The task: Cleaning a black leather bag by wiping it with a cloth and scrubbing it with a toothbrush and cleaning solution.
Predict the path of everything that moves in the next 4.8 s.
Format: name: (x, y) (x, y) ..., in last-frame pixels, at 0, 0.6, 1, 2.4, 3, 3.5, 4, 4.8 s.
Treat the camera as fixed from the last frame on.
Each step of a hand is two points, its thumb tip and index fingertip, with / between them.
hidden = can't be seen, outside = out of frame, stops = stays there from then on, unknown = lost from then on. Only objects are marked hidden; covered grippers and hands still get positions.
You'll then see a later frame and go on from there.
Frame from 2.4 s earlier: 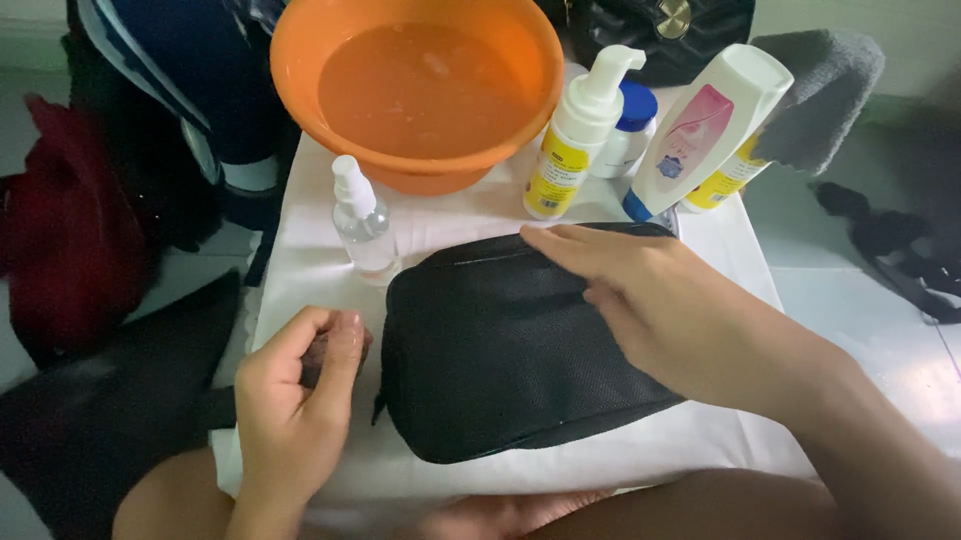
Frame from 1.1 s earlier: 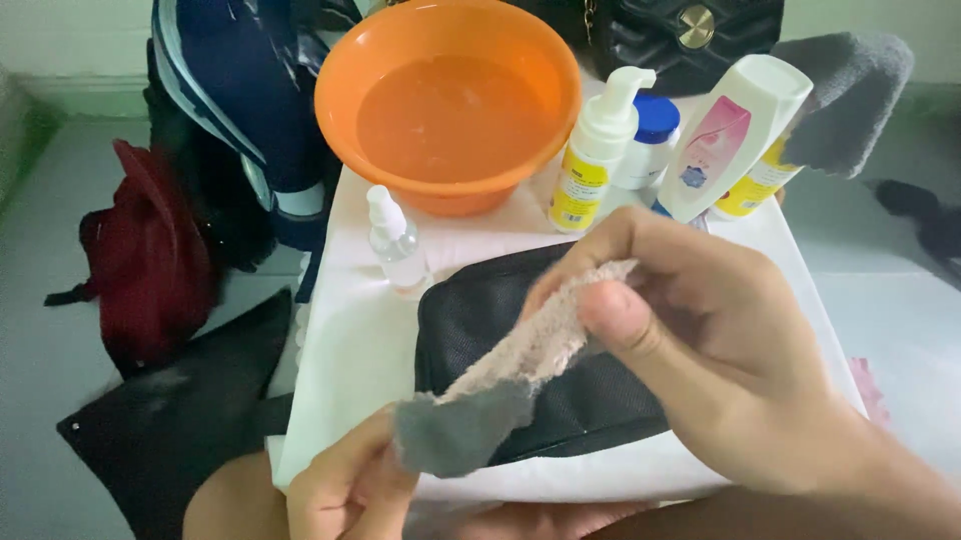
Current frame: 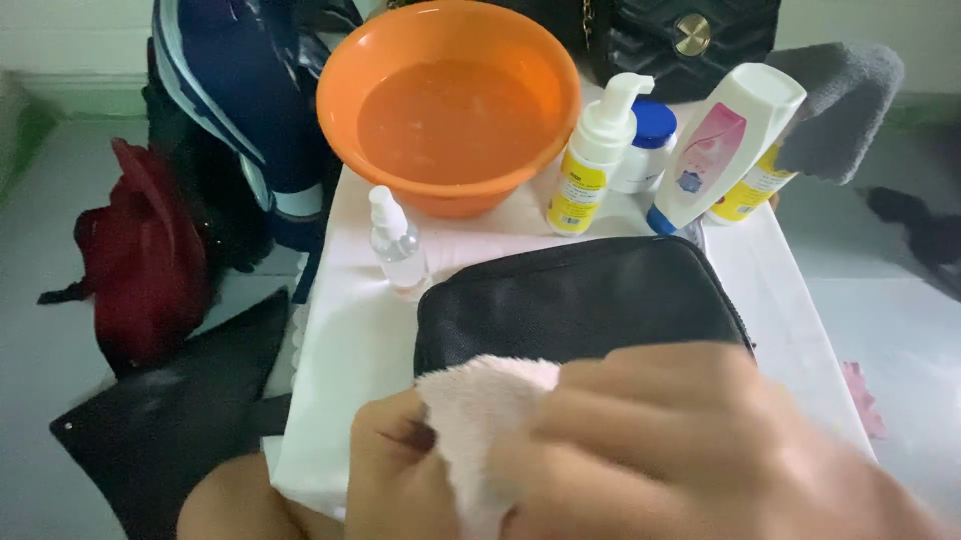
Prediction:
small pink and grey cloth: (483, 428) (496, 351) (532, 336) (509, 279) (624, 242) (557, 378) (507, 416) (614, 350)
left hand: (479, 441)/(509, 433) (453, 411)/(464, 370) (490, 426)/(523, 342) (528, 476)/(417, 308) (510, 447)/(419, 319) (506, 453)/(419, 321) (504, 450)/(422, 316) (500, 453)/(413, 318)
right hand: (521, 506)/(525, 447) (541, 355)/(532, 329) (525, 399)/(521, 325) (543, 283)/(508, 268) (675, 277)/(643, 244) (605, 368)/(541, 362) (544, 427)/(515, 434) (643, 341)/(616, 344)

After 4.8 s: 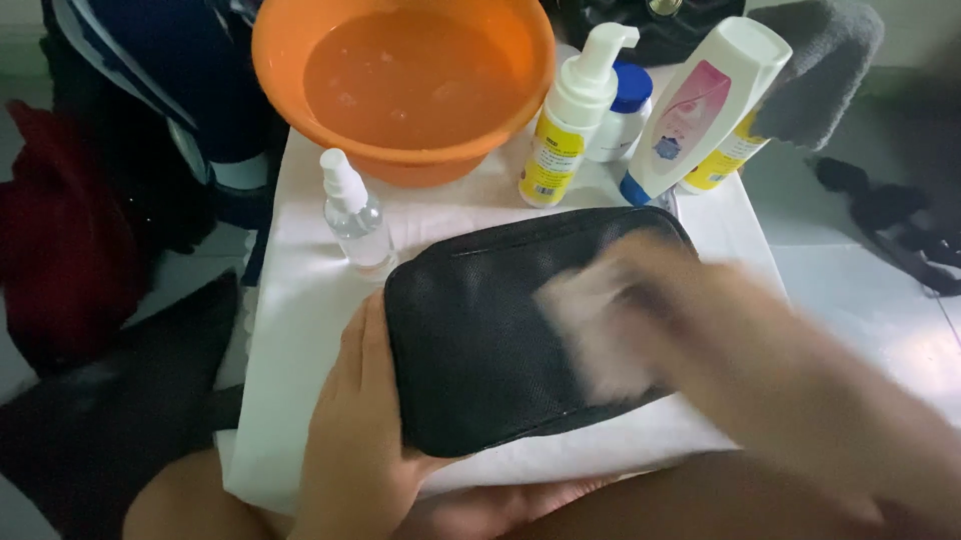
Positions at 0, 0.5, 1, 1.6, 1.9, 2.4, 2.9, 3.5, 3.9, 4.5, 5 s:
small pink and grey cloth: (598, 327) (447, 420) (512, 339) (563, 251) (469, 372) (407, 375) (458, 293) (674, 271) (485, 390) (483, 386) (460, 435)
left hand: (477, 437)/(379, 297) (475, 438)/(393, 300) (479, 438)/(394, 295) (451, 412)/(396, 301) (470, 428)/(387, 302) (473, 422)/(384, 302) (467, 424)/(390, 300) (475, 436)/(392, 304) (486, 440)/(393, 301) (479, 435)/(397, 301) (476, 432)/(395, 304)
right hand: (628, 317)/(599, 320) (469, 435)/(438, 435) (555, 364)/(514, 348) (598, 280)/(559, 261) (507, 379)/(453, 368) (457, 391)/(381, 385) (515, 309)/(457, 289) (690, 265)/(668, 273) (530, 396)/(468, 365) (524, 405)/(461, 375) (502, 439)/(455, 431)

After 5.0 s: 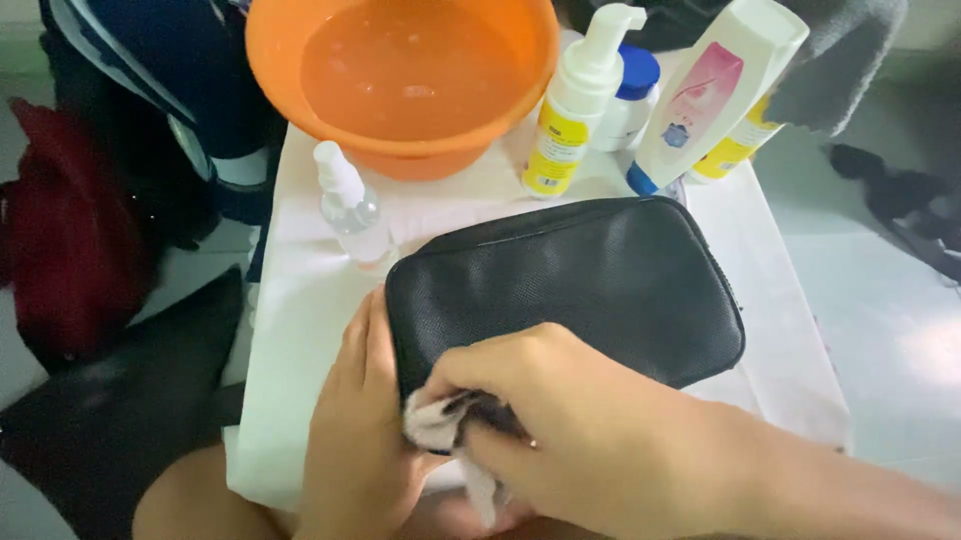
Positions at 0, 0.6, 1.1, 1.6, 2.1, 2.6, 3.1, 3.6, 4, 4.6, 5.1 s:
small pink and grey cloth: (452, 432) (496, 358) (602, 217) (622, 181) (412, 371) (517, 213) (574, 429) (556, 351) (594, 230) (622, 257) (664, 370)
left hand: (472, 427)/(387, 296) (468, 427)/(382, 293) (475, 421)/(389, 290) (455, 410)/(391, 293) (457, 409)/(386, 295) (469, 423)/(393, 297) (477, 426)/(395, 300) (473, 423)/(392, 301) (477, 422)/(394, 299) (467, 422)/(386, 294) (468, 427)/(394, 296)
right hand: (496, 436)/(447, 428) (535, 377)/(495, 373) (636, 246)/(600, 233) (627, 197)/(602, 170) (468, 378)/(388, 375) (568, 225)/(528, 196) (616, 409)/(568, 462) (601, 334)/(547, 353) (666, 227)/(607, 210) (701, 263)/(627, 245) (730, 350)/(658, 346)

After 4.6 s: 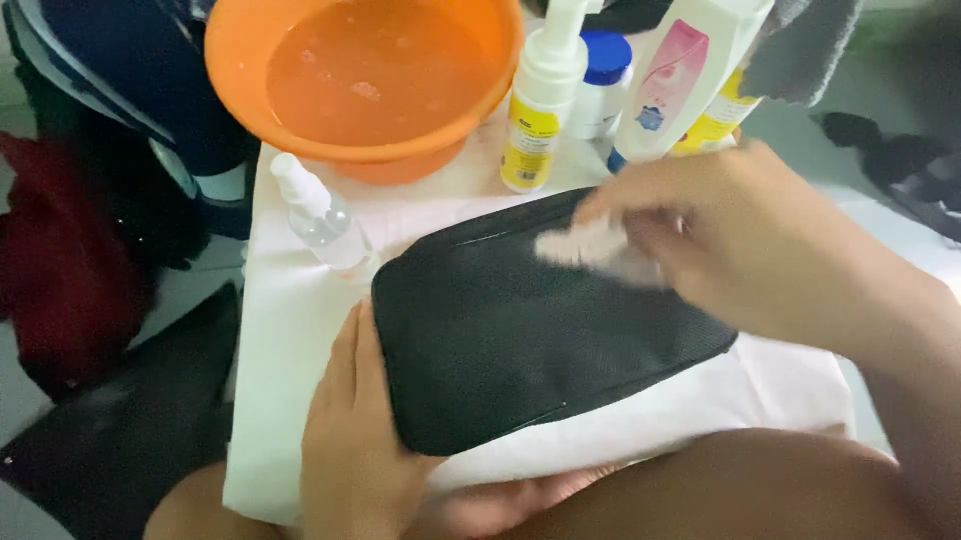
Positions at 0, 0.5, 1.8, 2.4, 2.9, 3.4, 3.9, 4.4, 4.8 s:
small pink and grey cloth: (595, 249) (648, 359) (641, 345) (428, 422) (563, 279) (691, 171) (397, 354) (445, 286) (549, 441)
left hand: (462, 425)/(369, 305) (463, 431)/(376, 307) (478, 428)/(375, 310) (471, 435)/(376, 313) (472, 432)/(376, 310) (481, 426)/(377, 310) (479, 425)/(378, 316) (481, 424)/(376, 311) (482, 432)/(378, 311)
right hand: (673, 248)/(598, 236) (712, 333)/(640, 335) (684, 347)/(635, 351) (464, 433)/(429, 432) (597, 306)/(577, 307) (719, 188)/(709, 180) (435, 370)/(394, 364) (481, 296)/(432, 287) (577, 431)/(541, 467)

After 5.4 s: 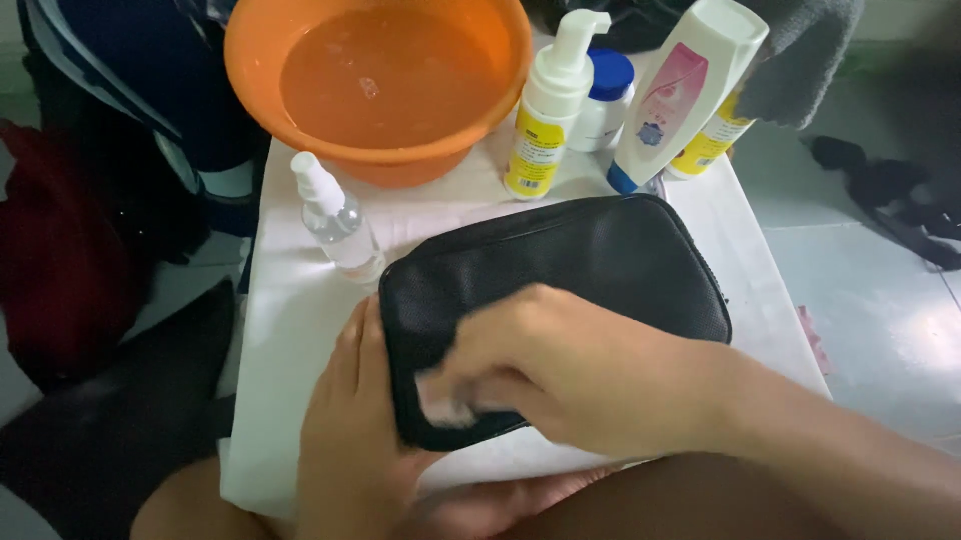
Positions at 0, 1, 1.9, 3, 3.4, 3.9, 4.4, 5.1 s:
small pink and grey cloth: (447, 399) (674, 219) (513, 402) (585, 231) (486, 296) (438, 390) (400, 327) (585, 298)
right hand: (480, 400)/(446, 411) (698, 223)/(695, 212) (546, 396)/(495, 398) (610, 229)/(595, 241) (520, 279)/(495, 280) (477, 380)/(443, 403) (455, 334)/(396, 325) (610, 290)/(563, 285)

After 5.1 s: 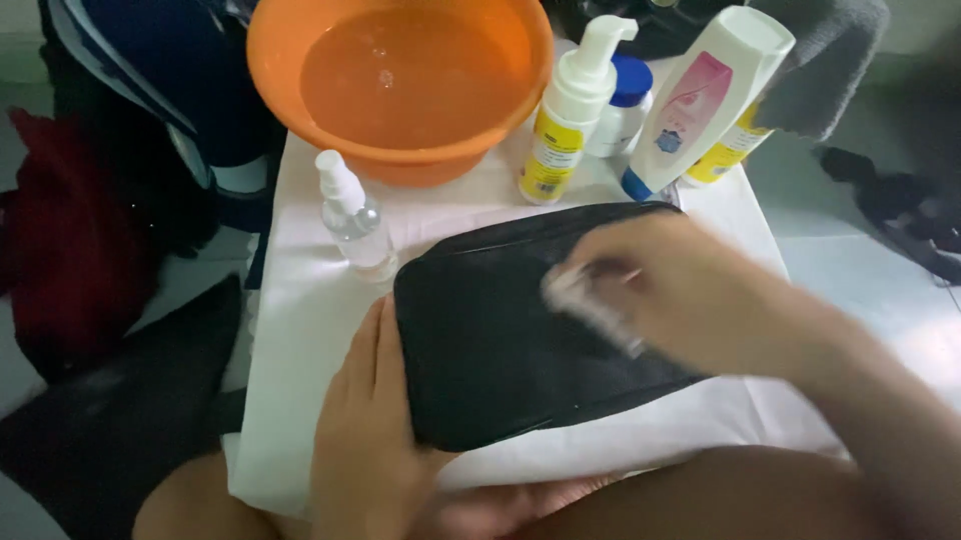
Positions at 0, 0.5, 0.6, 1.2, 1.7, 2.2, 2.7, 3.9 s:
small pink and grey cloth: (587, 301) (712, 244) (674, 269) (696, 274) (613, 322) (540, 378) (469, 362) (423, 314)
right hand: (612, 293)/(565, 289) (721, 249)/(739, 265) (702, 287)/(676, 293) (693, 253)/(705, 274) (650, 315)/(609, 299) (570, 375)/(521, 359) (480, 367)/(452, 371) (457, 329)/(417, 325)

